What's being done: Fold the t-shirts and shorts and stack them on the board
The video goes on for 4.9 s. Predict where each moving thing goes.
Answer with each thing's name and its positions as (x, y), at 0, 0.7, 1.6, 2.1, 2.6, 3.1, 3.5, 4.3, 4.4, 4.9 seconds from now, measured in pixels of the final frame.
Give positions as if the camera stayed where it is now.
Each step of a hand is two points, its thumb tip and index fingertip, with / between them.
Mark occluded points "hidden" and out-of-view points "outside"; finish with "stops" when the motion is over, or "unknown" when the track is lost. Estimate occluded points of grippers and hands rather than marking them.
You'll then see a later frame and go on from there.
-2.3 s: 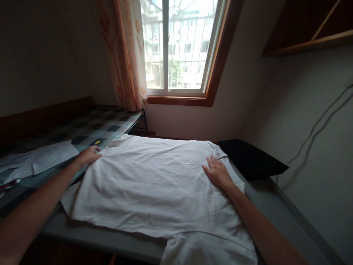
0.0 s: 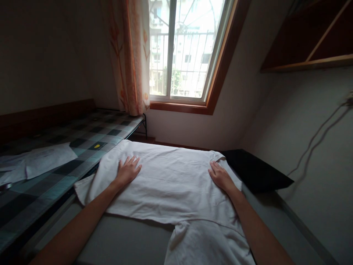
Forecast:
white t-shirt: (170, 186) (169, 185) (168, 184) (169, 180) (170, 180) (174, 174) (171, 175) (169, 168) (169, 171) (158, 169)
left hand: (140, 165)/(139, 159) (141, 165)/(141, 158) (150, 169)/(147, 159) (148, 165)/(146, 156) (150, 170)/(151, 163) (166, 199)/(173, 187) (165, 217)/(180, 207) (174, 188)/(183, 181) (172, 194)/(187, 194) (180, 171)/(177, 176)
right hand: (210, 169)/(210, 163) (220, 180)/(217, 174) (216, 177)/(215, 170) (214, 173)/(214, 167) (216, 178)/(214, 172) (215, 178)/(212, 173) (214, 178)/(212, 173) (214, 178)/(212, 173) (214, 178)/(212, 173) (213, 175)/(209, 172)

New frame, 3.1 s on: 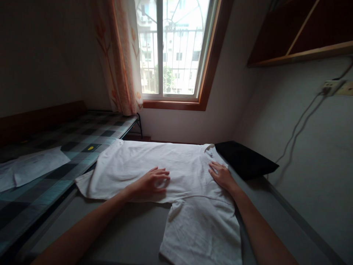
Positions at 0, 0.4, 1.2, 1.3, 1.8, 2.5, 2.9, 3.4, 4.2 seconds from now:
white t-shirt: (171, 169) (168, 170) (165, 163) (166, 165) (155, 165) (155, 165) (153, 166) (151, 168) (158, 168)
left hand: (165, 192)/(171, 180) (164, 208)/(178, 198) (172, 181)/(180, 173) (170, 186)/(184, 185) (176, 164)/(173, 170) (173, 171)/(176, 166) (170, 168)/(172, 160) (169, 168)/(169, 158) (174, 188)/(174, 178)
right hand: (210, 169)/(207, 165) (209, 169)/(208, 165) (209, 169)/(207, 165) (209, 169)/(207, 165) (208, 166)/(205, 164) (205, 174)/(208, 177) (203, 165)/(204, 167) (208, 165)/(205, 163) (215, 172)/(212, 165)

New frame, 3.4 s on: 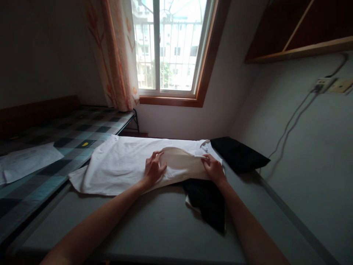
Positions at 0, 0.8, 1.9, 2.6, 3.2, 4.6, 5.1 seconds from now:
white t-shirt: (146, 163) (153, 163) (152, 158) (152, 159) (153, 162) (155, 159) (155, 158)
left hand: (165, 163)/(165, 153) (168, 183)/(169, 173) (159, 172)/(167, 167) (161, 174)/(167, 167) (166, 184)/(173, 184) (160, 170)/(162, 167) (159, 169)/(162, 166)
right hand: (202, 160)/(200, 158) (209, 166)/(207, 160) (190, 168)/(188, 161) (188, 170)/(187, 163) (188, 171)/(187, 163) (196, 166)/(195, 163) (197, 167)/(196, 163)

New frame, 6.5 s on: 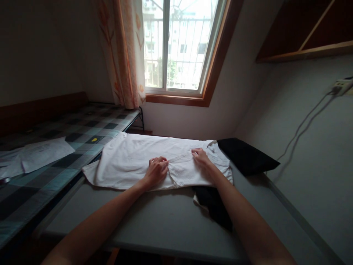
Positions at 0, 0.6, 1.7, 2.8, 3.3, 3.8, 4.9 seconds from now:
white t-shirt: (161, 155) (162, 162) (162, 159) (159, 156) (158, 156) (160, 162) (161, 161)
left hand: (167, 167)/(170, 165) (181, 190)/(182, 186) (177, 179)/(177, 178) (170, 170)/(172, 168) (170, 169)/(171, 167) (182, 189)/(182, 186) (177, 183)/(177, 186)

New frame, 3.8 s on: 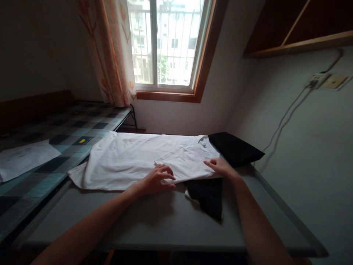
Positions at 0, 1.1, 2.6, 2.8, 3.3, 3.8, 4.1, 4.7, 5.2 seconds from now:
left hand: (173, 185)/(174, 182) (169, 180)/(169, 183) (162, 168)/(164, 166) (161, 167)/(163, 165) (163, 168)/(166, 166) (168, 184)/(175, 182) (166, 183)/(174, 179) (163, 174)/(167, 173) (164, 172)/(166, 171)
right hand: (204, 162)/(211, 169) (207, 164)/(209, 165) (186, 158)/(185, 155) (182, 153)/(181, 153) (201, 155)/(198, 152) (207, 167)/(203, 162) (208, 165)/(205, 162) (214, 166)/(210, 163) (214, 164)/(211, 159)

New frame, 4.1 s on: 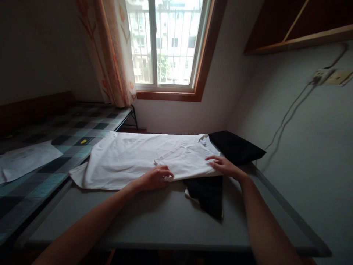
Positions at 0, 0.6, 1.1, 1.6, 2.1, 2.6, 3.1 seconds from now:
left hand: (166, 182)/(174, 179) (163, 173)/(167, 173) (163, 172)/(166, 171) (165, 179)/(168, 178) (141, 179)/(157, 173) (78, 173)/(88, 170) (71, 153)/(73, 148)
right hand: (209, 164)/(205, 161) (214, 165)/(211, 162) (214, 163)/(211, 158) (215, 164)/(214, 164) (216, 164)/(215, 162) stops

